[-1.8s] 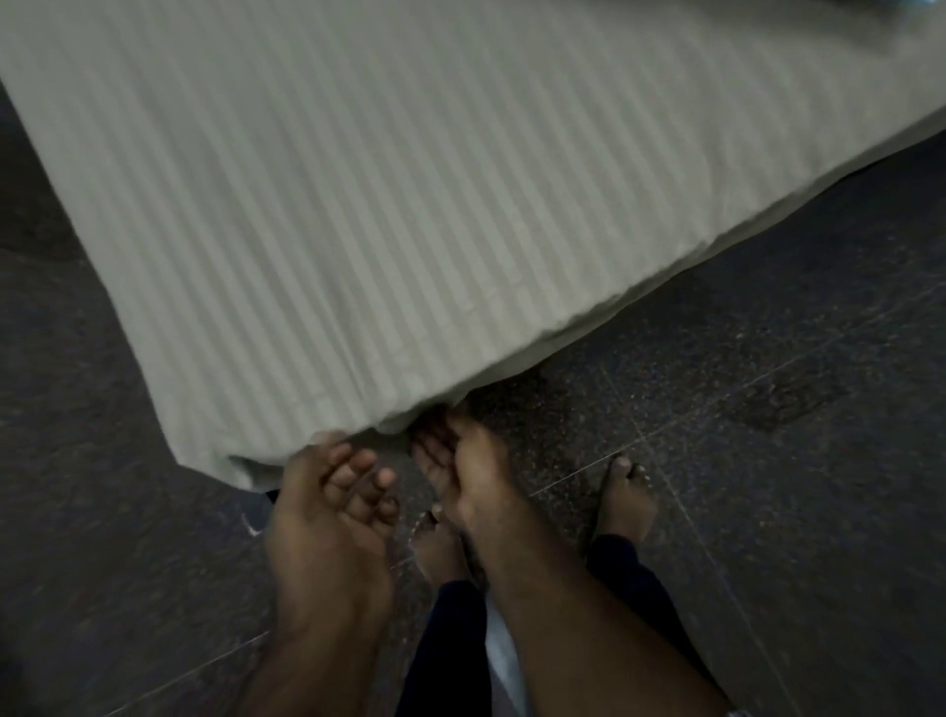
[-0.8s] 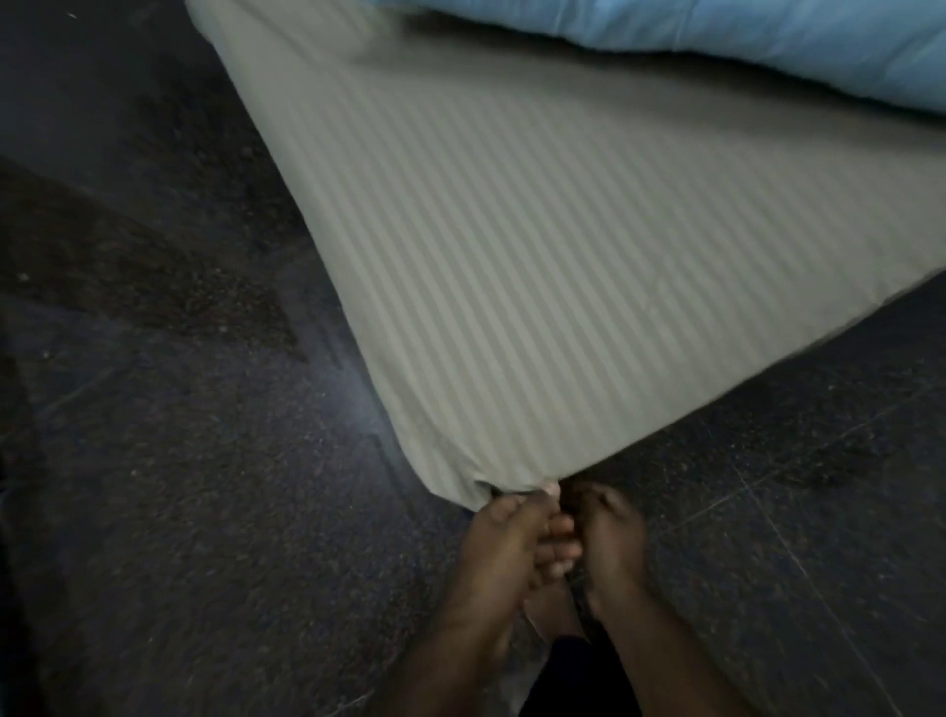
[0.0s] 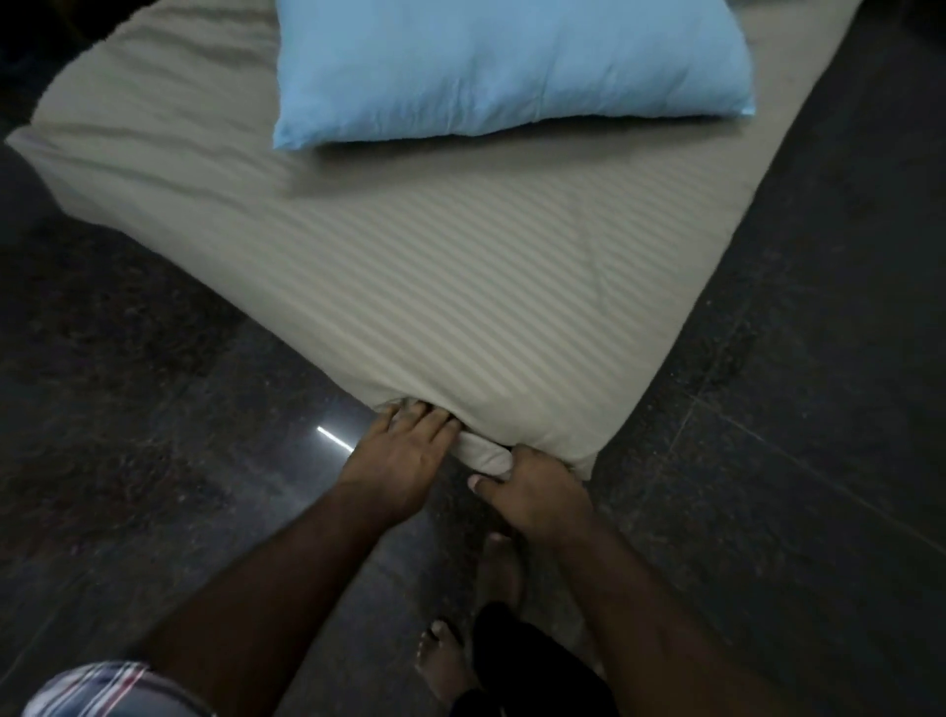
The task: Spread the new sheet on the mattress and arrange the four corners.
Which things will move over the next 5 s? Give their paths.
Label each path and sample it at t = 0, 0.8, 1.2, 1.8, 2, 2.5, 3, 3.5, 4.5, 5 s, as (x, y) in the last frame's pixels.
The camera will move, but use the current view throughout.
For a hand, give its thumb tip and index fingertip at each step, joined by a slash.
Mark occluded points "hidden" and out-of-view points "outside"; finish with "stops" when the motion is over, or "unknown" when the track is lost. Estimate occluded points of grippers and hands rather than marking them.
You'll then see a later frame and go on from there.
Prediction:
beige striped bed sheet: (473, 244) (489, 261) (446, 255) (392, 230) (400, 239) (370, 227) (356, 223) (325, 223) (263, 192) (249, 178)
left hand: (423, 462)/(444, 430) (445, 457)/(451, 420) (357, 416)/(407, 391) (321, 360)/(325, 335) (312, 373)/(335, 346) (211, 328)/(259, 298) (265, 329)/(284, 299) (143, 262)/(195, 249) (84, 222)/(128, 200) (112, 213)/(149, 200)
right hand: (469, 477)/(505, 456) (454, 480)/(477, 444) (436, 427)/(472, 423) (345, 381)/(373, 371) (345, 384)/(379, 371) (346, 378)/(378, 374) (275, 359)/(320, 325) (283, 332)/(320, 333) (188, 272)/(222, 269) (111, 216)/(157, 219)

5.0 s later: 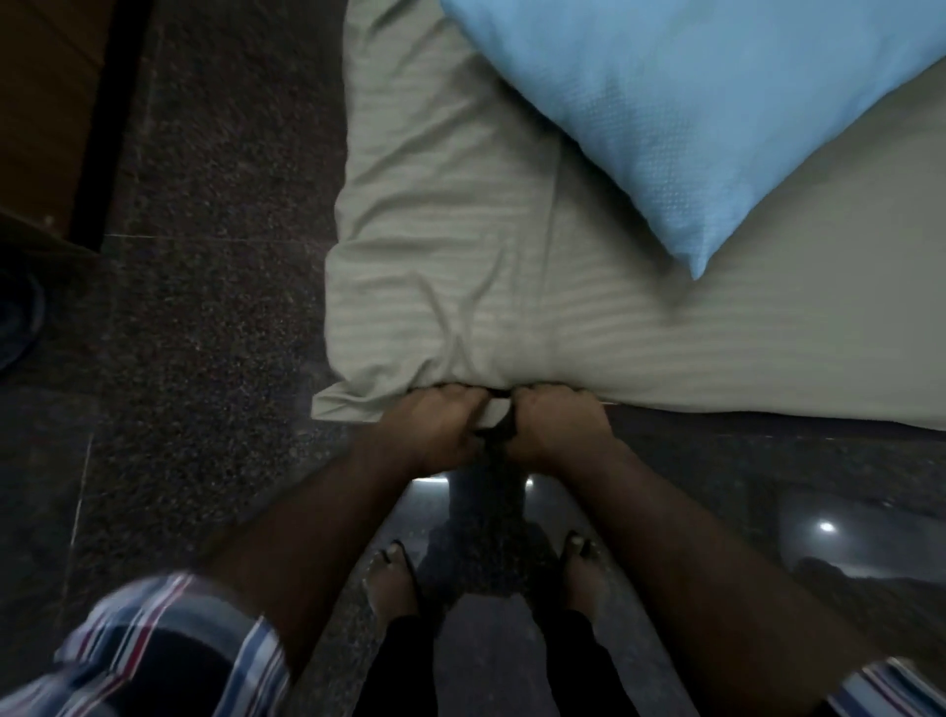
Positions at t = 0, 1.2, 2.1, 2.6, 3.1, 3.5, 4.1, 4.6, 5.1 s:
beige striped bed sheet: (606, 303) (511, 283) (531, 271) (498, 245) (472, 222) (413, 131) (444, 73) (426, 97) (467, 172)
left hand: (479, 428)/(482, 389) (316, 377)/(313, 390) (342, 387)/(344, 392) (335, 401)/(332, 411) (321, 277)/(327, 282) (272, 94)/(273, 88) outside outside (326, 148)/(332, 152)
right hand: (498, 432)/(516, 405) (377, 433)/(392, 409) (376, 402)/(403, 409) (326, 342)/(360, 308) (317, 303)/(337, 306) (288, 226)/(292, 223) (357, 157)/(363, 149) (323, 148)/(313, 136) (319, 272)/(324, 305)

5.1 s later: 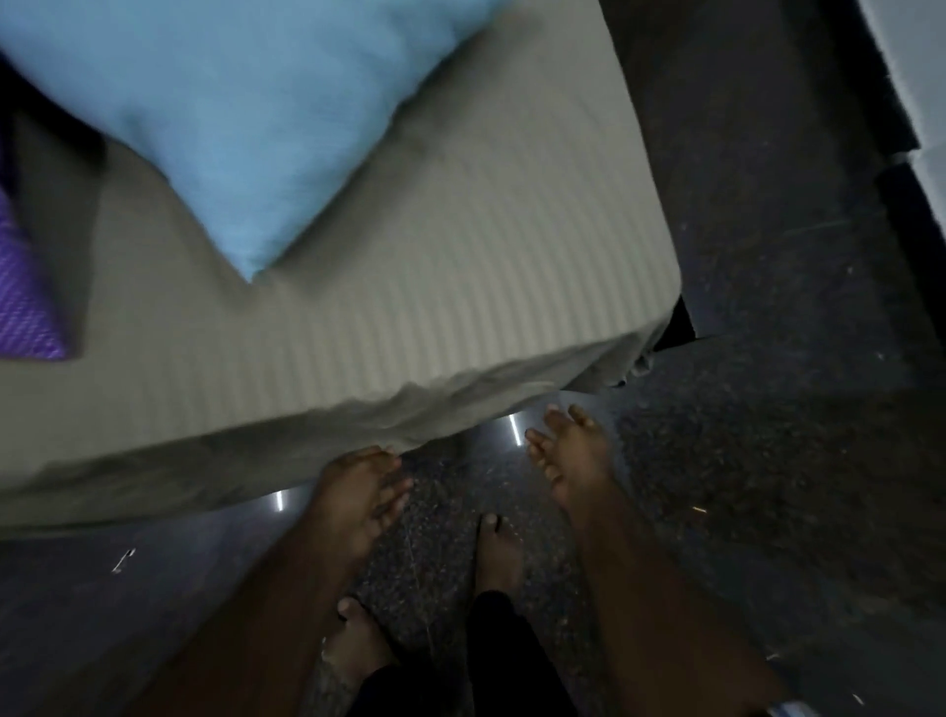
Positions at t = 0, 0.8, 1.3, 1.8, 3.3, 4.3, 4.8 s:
beige striped bed sheet: (384, 281) (450, 255) (444, 253) (469, 247) (439, 280) (376, 306) (268, 325)
left hand: (396, 454)/(398, 447) (404, 381)/(426, 372) unknown
right hand: (546, 408)/(566, 403) (550, 398)/(531, 391) (572, 364)/(526, 358) (558, 338)/(537, 331) (454, 409)/(413, 399) (335, 454)/(309, 444) (309, 448)/(271, 425)

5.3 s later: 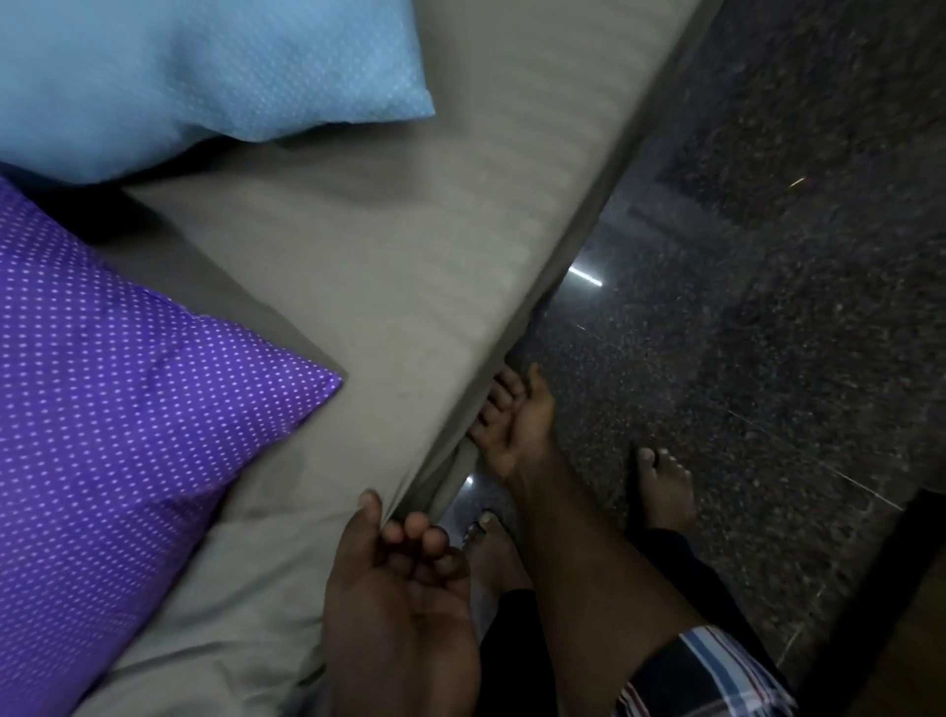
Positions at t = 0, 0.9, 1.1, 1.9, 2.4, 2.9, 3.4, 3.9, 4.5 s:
beige striped bed sheet: (414, 266) (404, 345) (391, 362) (332, 486) (314, 514) (211, 658) (170, 687) outside outside
left hand: (371, 483)/(388, 530) (318, 629)/(384, 653) (267, 649)/(307, 673) outside outside outside outside outside outside
right hand: (527, 363)/(483, 369) (479, 509)/(452, 503) (456, 505)/(420, 500) (418, 607)/(400, 603) (368, 679)/(365, 692) outside outside outside outside

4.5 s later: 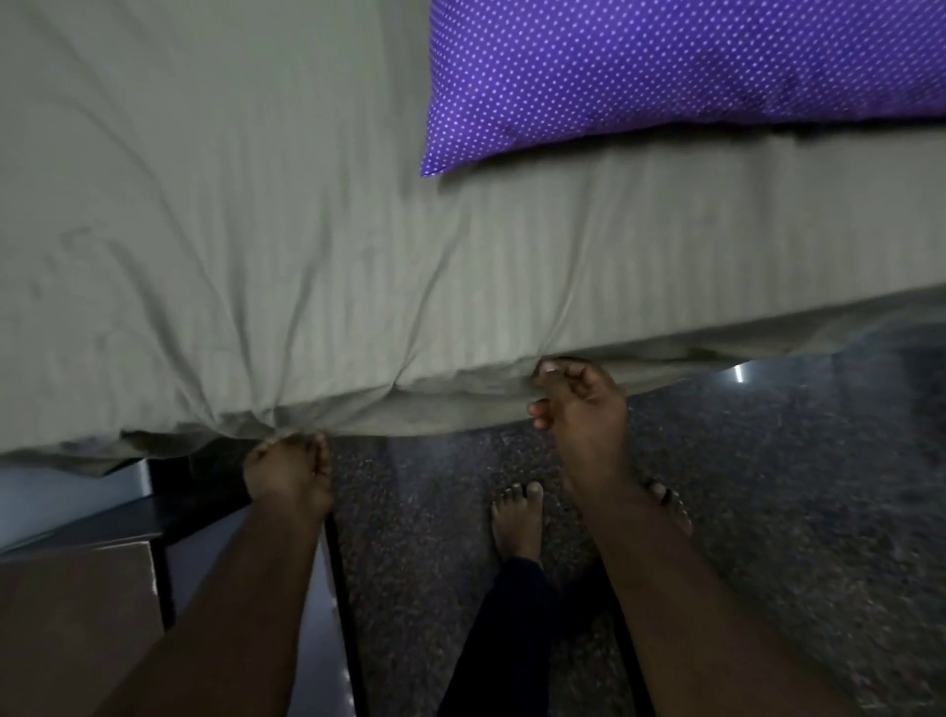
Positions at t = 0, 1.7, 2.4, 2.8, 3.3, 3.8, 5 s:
beige striped bed sheet: (399, 251) (605, 243) (707, 226) (742, 227) (557, 241) (451, 246) (265, 273)
left hand: (301, 440)/(301, 429) (539, 323)/(546, 354) (753, 282)/(779, 317) (760, 290)/(782, 320) (461, 420)/(484, 412) (376, 373)/(413, 352) (237, 396)/(263, 369)
right hand: (546, 367)/(545, 373) (635, 349)/(589, 325) (802, 341)/(724, 318) (796, 381)/(728, 361) (660, 391)/(595, 385) (600, 339)/(571, 311) (401, 366)/(387, 338)

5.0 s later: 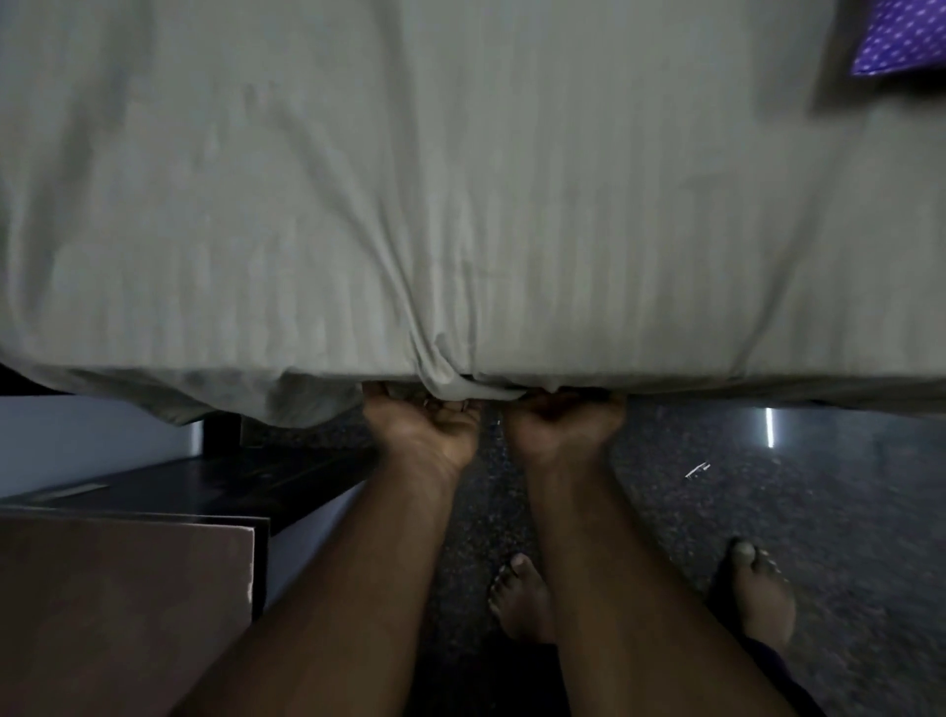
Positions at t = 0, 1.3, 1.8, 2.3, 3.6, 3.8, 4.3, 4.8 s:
beige striped bed sheet: (458, 207) (426, 192) (396, 197) (381, 197) (357, 194) (379, 173) (446, 130) (464, 107)
left hand: (387, 355)/(419, 329) (332, 434)/(339, 419) (240, 362)/(293, 339) (243, 343)/(277, 321) (209, 366)/(248, 354) (231, 398)/(264, 387) (350, 389)/(347, 389) (251, 378)/(244, 373)
right hand: (600, 358)/(577, 321) (486, 429)/(467, 427) (487, 369)/(463, 343) (489, 364)/(468, 338) (390, 354)/(362, 336) (389, 393)/(359, 386) (523, 404)/(524, 405) (607, 381)/(600, 410)

